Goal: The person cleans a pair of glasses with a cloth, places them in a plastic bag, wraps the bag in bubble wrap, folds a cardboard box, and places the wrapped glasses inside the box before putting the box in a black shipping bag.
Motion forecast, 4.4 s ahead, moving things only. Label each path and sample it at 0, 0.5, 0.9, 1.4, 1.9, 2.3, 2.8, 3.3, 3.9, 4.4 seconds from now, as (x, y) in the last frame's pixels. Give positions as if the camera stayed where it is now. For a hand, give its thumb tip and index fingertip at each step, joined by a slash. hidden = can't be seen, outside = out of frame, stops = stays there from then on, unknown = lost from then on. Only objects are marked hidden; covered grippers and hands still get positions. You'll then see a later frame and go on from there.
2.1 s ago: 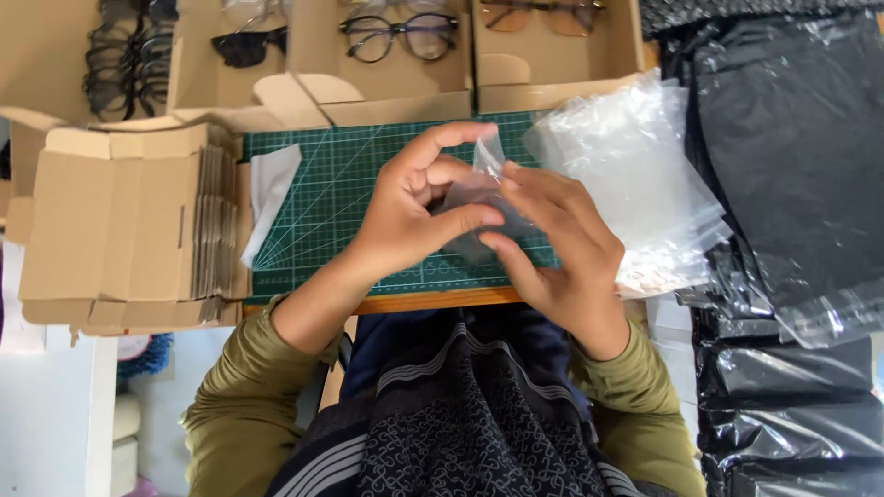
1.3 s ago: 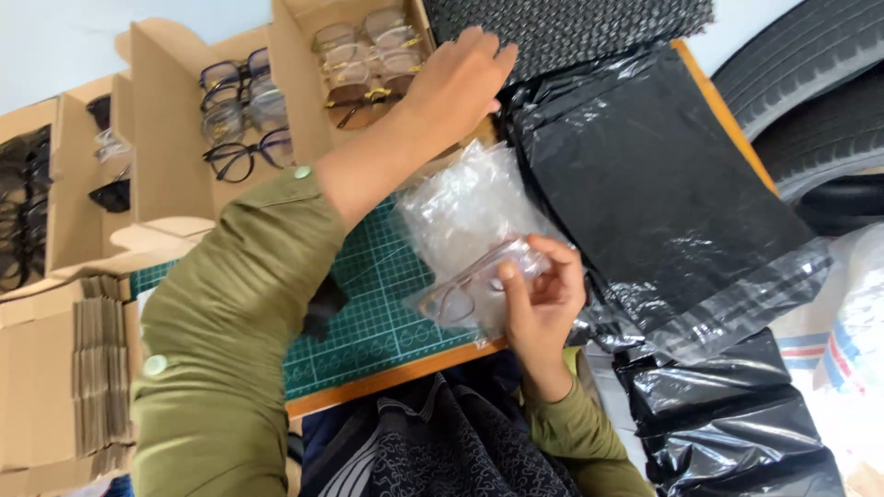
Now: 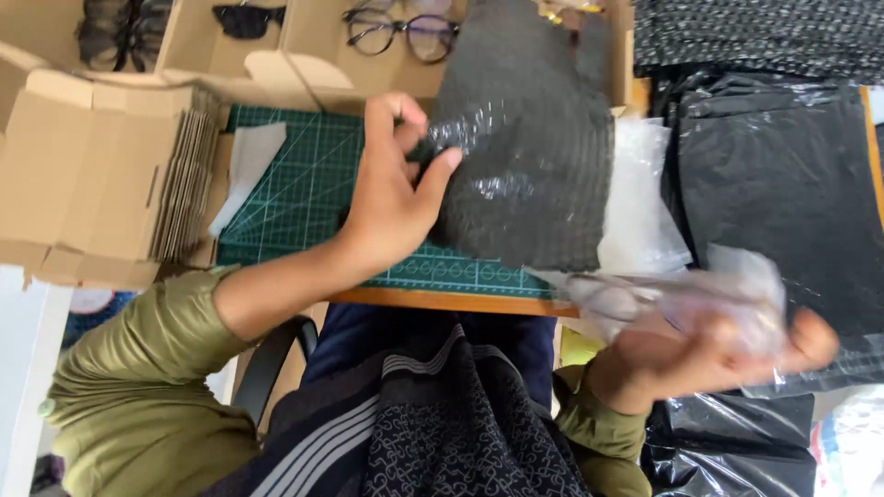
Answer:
glasses in clear plastic bag: (670, 301) (451, 269) (443, 264) (442, 274) (434, 279) (443, 241) hidden hidden hidden hidden
black bubble wrap sheet: (528, 138) (472, 168) (454, 170) (463, 177) (453, 180) (445, 185) (442, 189) (436, 183) (425, 194) (416, 207)
left hand: (452, 151)/(421, 130) (395, 247)/(409, 207) (401, 326)/(400, 255) (396, 311)/(414, 255) (402, 304)/(394, 255) (403, 250)/(395, 204) (389, 236)/(385, 210) (400, 249)/(399, 225) (386, 254)/(384, 205) (377, 227)/(352, 186)
right hand: (733, 312)/(805, 315) (409, 291)/(416, 296) (387, 313)/(395, 280) (461, 295)/(451, 271) (469, 296)/(463, 266) (483, 266)/(503, 244) (507, 230)/(524, 214) (438, 271)/(460, 225) (471, 254)/(495, 220) (460, 247)/(491, 216)

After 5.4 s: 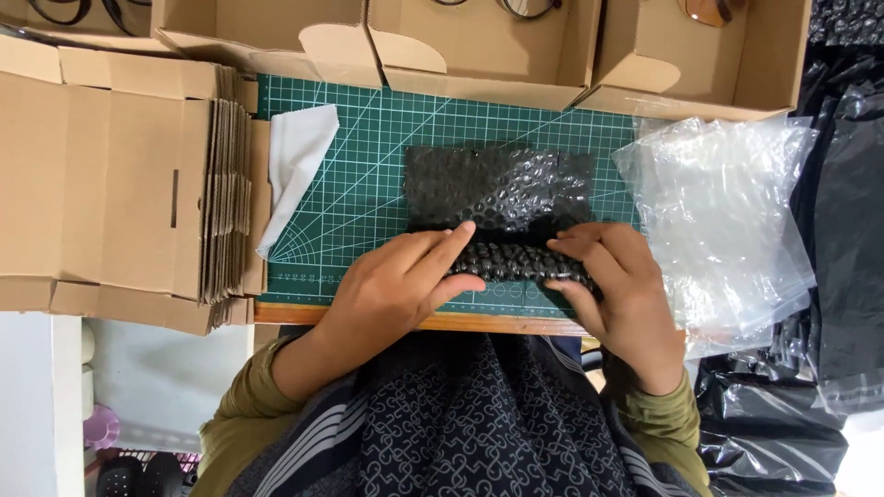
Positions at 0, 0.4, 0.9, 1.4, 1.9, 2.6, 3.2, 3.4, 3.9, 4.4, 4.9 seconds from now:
black bubble wrap sheet: (501, 228) (488, 238) (479, 239) (459, 256) (406, 256) (378, 248) (333, 280) (339, 273) (337, 250) (344, 268) (344, 261)
black cleaning cloth: (449, 236) (449, 236) (449, 236) (449, 236) (449, 236) (448, 218) (338, 102) stops
folding cardboard box: (104, 186) (104, 186) (104, 186) (104, 186) (104, 186) (104, 186) (104, 186) (120, 190) (115, 190) (101, 203) (341, 213)
left hand: (479, 290)/(469, 229) (466, 241)/(445, 215) (451, 276)/(455, 236) (450, 267)/(426, 209) (457, 309)/(436, 258) (410, 270)/(363, 228) (345, 283)/(328, 254) (347, 282)/(332, 250) (358, 273)/(316, 226) (344, 275)/(327, 244) (295, 357)/(210, 353)
right hand: (548, 286)/(552, 243) (538, 258)/(563, 226) (512, 286)/(528, 233) (512, 269)/(518, 245) (468, 249)/(471, 230) (461, 179)/(448, 169) (249, 216)/(155, 237) (219, 222)/(175, 233) (215, 208)/(186, 230) (125, 231)/(114, 262) (380, 399)/(358, 389)

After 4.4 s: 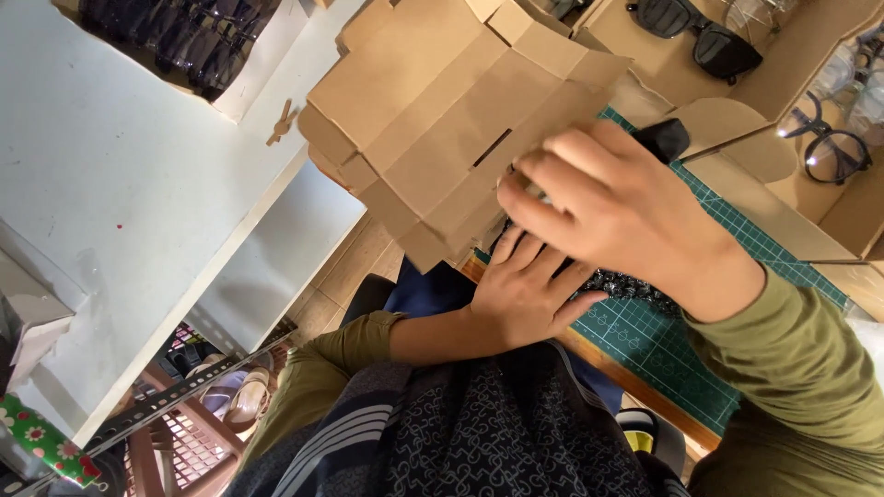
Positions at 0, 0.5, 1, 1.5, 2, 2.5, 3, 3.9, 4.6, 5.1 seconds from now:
black bubble wrap sheet: (608, 283) (613, 278) (618, 273) (615, 240) (602, 233) stops
folding cardboard box: (456, 121) (688, 251) (792, 369) (780, 341) (761, 332) (765, 329) (766, 329) (729, 323) (725, 332) (728, 332)
left hand: (608, 290)/(596, 256) (568, 332)/(525, 290) (648, 374)/(696, 337) (632, 321)/(710, 274) (622, 345)/(712, 265) (652, 333)/(652, 342) (661, 327)/(650, 335) (663, 321)/(681, 318) (643, 311)/(682, 303) (645, 312)/(680, 308)
right hand: (530, 164)/(518, 182) (657, 412)/(652, 393) (725, 452)/(730, 450) (741, 428)/(722, 406) (725, 420)/(714, 402) (718, 413)/(691, 383) (705, 427)/(682, 392) outside (806, 403)/(856, 389) (835, 447)/(805, 414)

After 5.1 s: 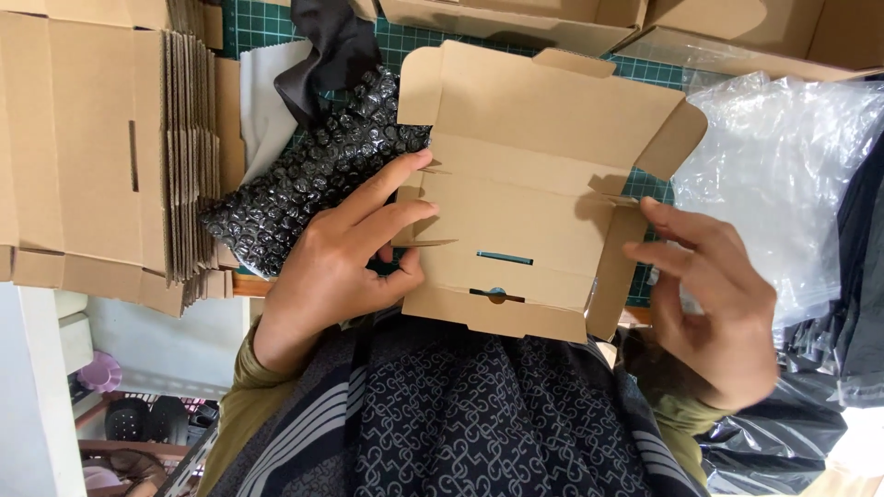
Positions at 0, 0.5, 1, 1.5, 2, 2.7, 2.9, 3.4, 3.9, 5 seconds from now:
black bubble wrap sheet: (312, 173) (312, 173) (312, 173) (312, 173) (312, 173) (312, 173) (312, 173) (312, 173) (294, 201) (490, 221)
folding cardboard box: (528, 196) (530, 195) (526, 193) (524, 196) (525, 199) (524, 188) (524, 180) (515, 203) (515, 179) (528, 157)
left hand: (406, 239)/(428, 219) (411, 242)/(434, 214) (415, 243)/(434, 218) (414, 246)/(441, 227) (443, 356)/(466, 220) (444, 242)/(435, 192) (494, 329)/(473, 253) (475, 279)/(474, 278) (459, 277)/(459, 286) (467, 280)/(486, 267)
right hand: (682, 267)/(633, 250) (636, 324)/(620, 290) (653, 296)/(632, 270) (583, 282)/(592, 265) (581, 284)/(592, 274) (556, 284)/(560, 258) (558, 279)/(560, 265) (536, 330)/(535, 269) (316, 186)/(267, 168) (513, 266)/(515, 172)

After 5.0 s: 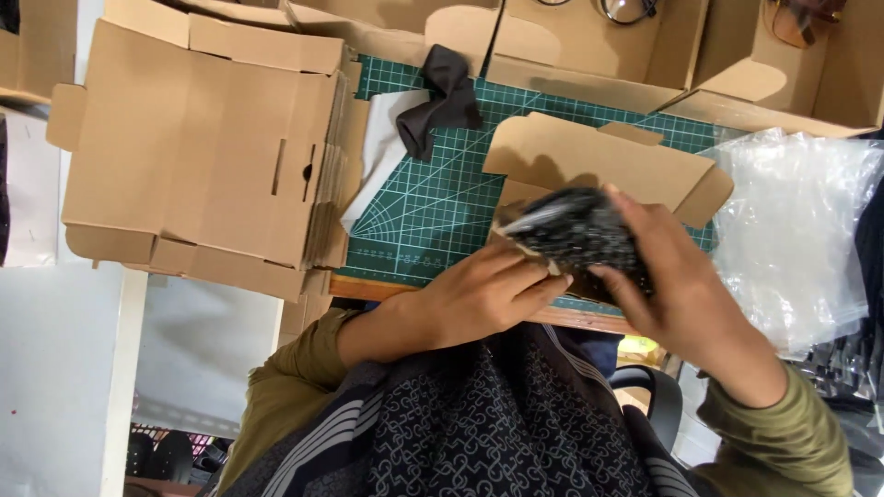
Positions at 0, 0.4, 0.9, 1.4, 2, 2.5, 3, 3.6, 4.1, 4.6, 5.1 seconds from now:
black bubble wrap sheet: (577, 235) (579, 251) (581, 262) (590, 272) (587, 265) (583, 269) (583, 267) (579, 281) (557, 285) hidden hidden
folding cardboard box: (608, 186) (608, 197) (604, 201) (600, 209) (601, 214) (597, 218) (598, 221) (605, 257) (600, 265) (593, 273) (592, 263)
left hand: (548, 289)/(569, 277) (560, 291)/(545, 292) (578, 310)/(579, 232) (566, 288)/(560, 253) (556, 269)/(542, 232) (546, 253)/(547, 247) (535, 249)/(531, 246) (525, 246)/(533, 247) (502, 239)/(516, 262) (576, 309)/(579, 241) (578, 306)/(579, 235)
right hand: (595, 275)/(610, 191) (569, 303)/(575, 216) (575, 280)/(577, 233) (610, 309)/(629, 258) (616, 296)/(634, 255) (654, 276)/(632, 261) (653, 265)/(740, 220) (656, 274)/(754, 261) (672, 284)/(718, 290) (592, 345)/(627, 331) (584, 305)/(601, 291)

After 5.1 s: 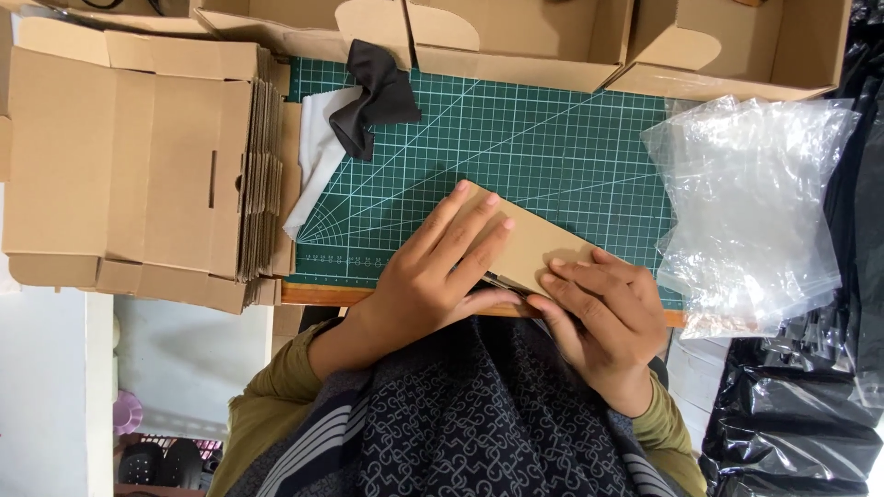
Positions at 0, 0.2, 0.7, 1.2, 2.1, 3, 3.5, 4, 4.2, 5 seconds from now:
folding cardboard box: (533, 251) (532, 251) (529, 249) (530, 256) (814, 433) (847, 419) (737, 416) (641, 414) (649, 420) hidden
black plastic shipping bag: hidden hidden (868, 252) (868, 252) (868, 252) outside (742, 170) (568, 141) (557, 139) (566, 179)
left hand: (526, 296)/(514, 224) (526, 294)/(515, 225) (527, 288)/(507, 227) (526, 294)/(514, 251) (880, 347)/outside outside outside (690, 352)/(626, 334) (681, 307)/(647, 318) (672, 368)/(721, 359)
right hand: (527, 295)/(543, 280) (522, 294)/(535, 282) (525, 272)/(545, 262) (524, 277)/(560, 223) (834, 473)/(798, 397) (851, 459)/(844, 401) (770, 457)/(734, 386) (674, 469)/(672, 377) (674, 462)/(690, 377) (675, 354)/(702, 384)

